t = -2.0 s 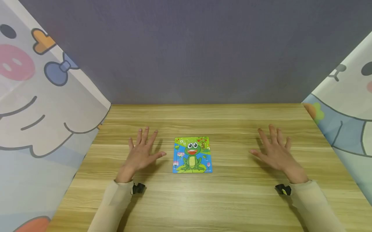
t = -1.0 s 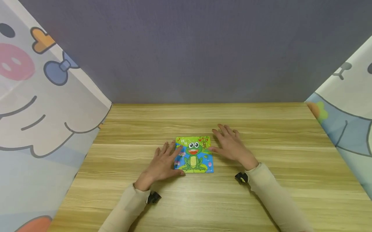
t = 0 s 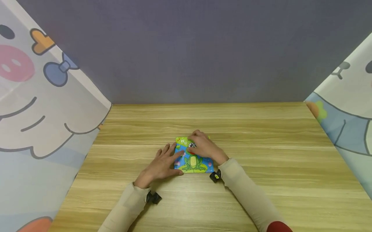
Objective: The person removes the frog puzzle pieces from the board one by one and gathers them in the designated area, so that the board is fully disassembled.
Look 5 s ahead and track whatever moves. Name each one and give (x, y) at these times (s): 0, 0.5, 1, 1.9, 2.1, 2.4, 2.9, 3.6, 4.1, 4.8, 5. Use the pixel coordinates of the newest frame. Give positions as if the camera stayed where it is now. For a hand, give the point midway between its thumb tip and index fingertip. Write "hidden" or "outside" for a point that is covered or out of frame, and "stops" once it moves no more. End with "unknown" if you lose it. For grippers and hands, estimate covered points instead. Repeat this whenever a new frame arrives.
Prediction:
green and blue corner puzzle piece: (183, 143) (183, 143) (183, 143) (183, 142) (183, 142) (183, 142) (184, 142) (194, 139) (217, 138) (232, 138) (233, 137)
right hand: (186, 145) (183, 146) (182, 146) (181, 147) (181, 146) (182, 144) (184, 142) (198, 137) (222, 135) (238, 135) (239, 134)

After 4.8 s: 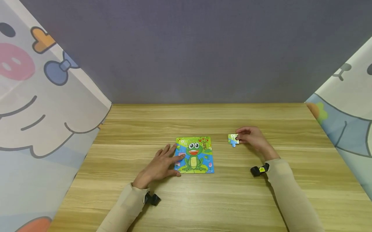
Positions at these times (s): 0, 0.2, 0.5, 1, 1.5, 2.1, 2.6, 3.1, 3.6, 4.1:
right hand: (239, 136) (240, 135) (239, 135) (239, 134) (212, 133) (186, 145) stops

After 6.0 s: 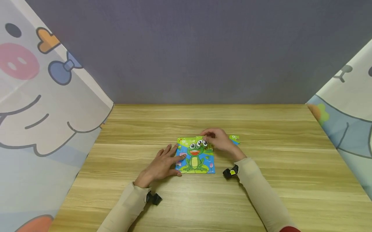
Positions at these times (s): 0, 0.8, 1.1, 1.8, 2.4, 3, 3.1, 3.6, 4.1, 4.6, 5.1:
puzzle piece with frog eyes: (202, 141) (230, 139) (244, 138) (251, 141) stops
right hand: (202, 138) (234, 135) (248, 135) (255, 138) (255, 138) (255, 138) (251, 136) (222, 135) (202, 141) (199, 151) (199, 153)

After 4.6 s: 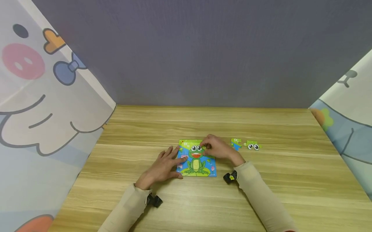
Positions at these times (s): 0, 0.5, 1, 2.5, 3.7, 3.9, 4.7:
puzzle piece with fruit tree: (206, 146) (206, 147) (207, 147) (217, 143) (260, 142) (264, 143) (269, 145)
right hand: (201, 153) (201, 155) (201, 154) (218, 143) (265, 141) (269, 142) (275, 143)

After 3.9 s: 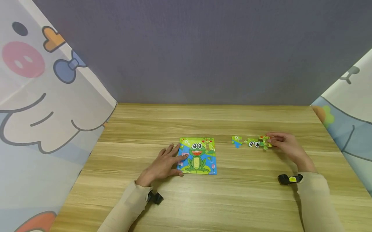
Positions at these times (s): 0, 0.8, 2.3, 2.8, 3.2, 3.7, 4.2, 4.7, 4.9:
right hand: (270, 139) (276, 140) (206, 144) (188, 149) (188, 152) (187, 156) (187, 155) (188, 152) (190, 150)

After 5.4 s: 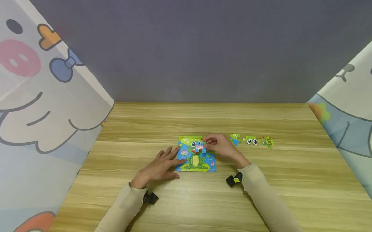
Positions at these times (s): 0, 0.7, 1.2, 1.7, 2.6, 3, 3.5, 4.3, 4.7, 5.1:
blue puzzle piece with pink lotus: (200, 148) (220, 149) (232, 151) (237, 151) stops
right hand: (203, 146) (224, 148) (237, 150) (242, 150) (243, 150) (243, 151) (243, 150) (213, 147) (195, 150) (191, 154)

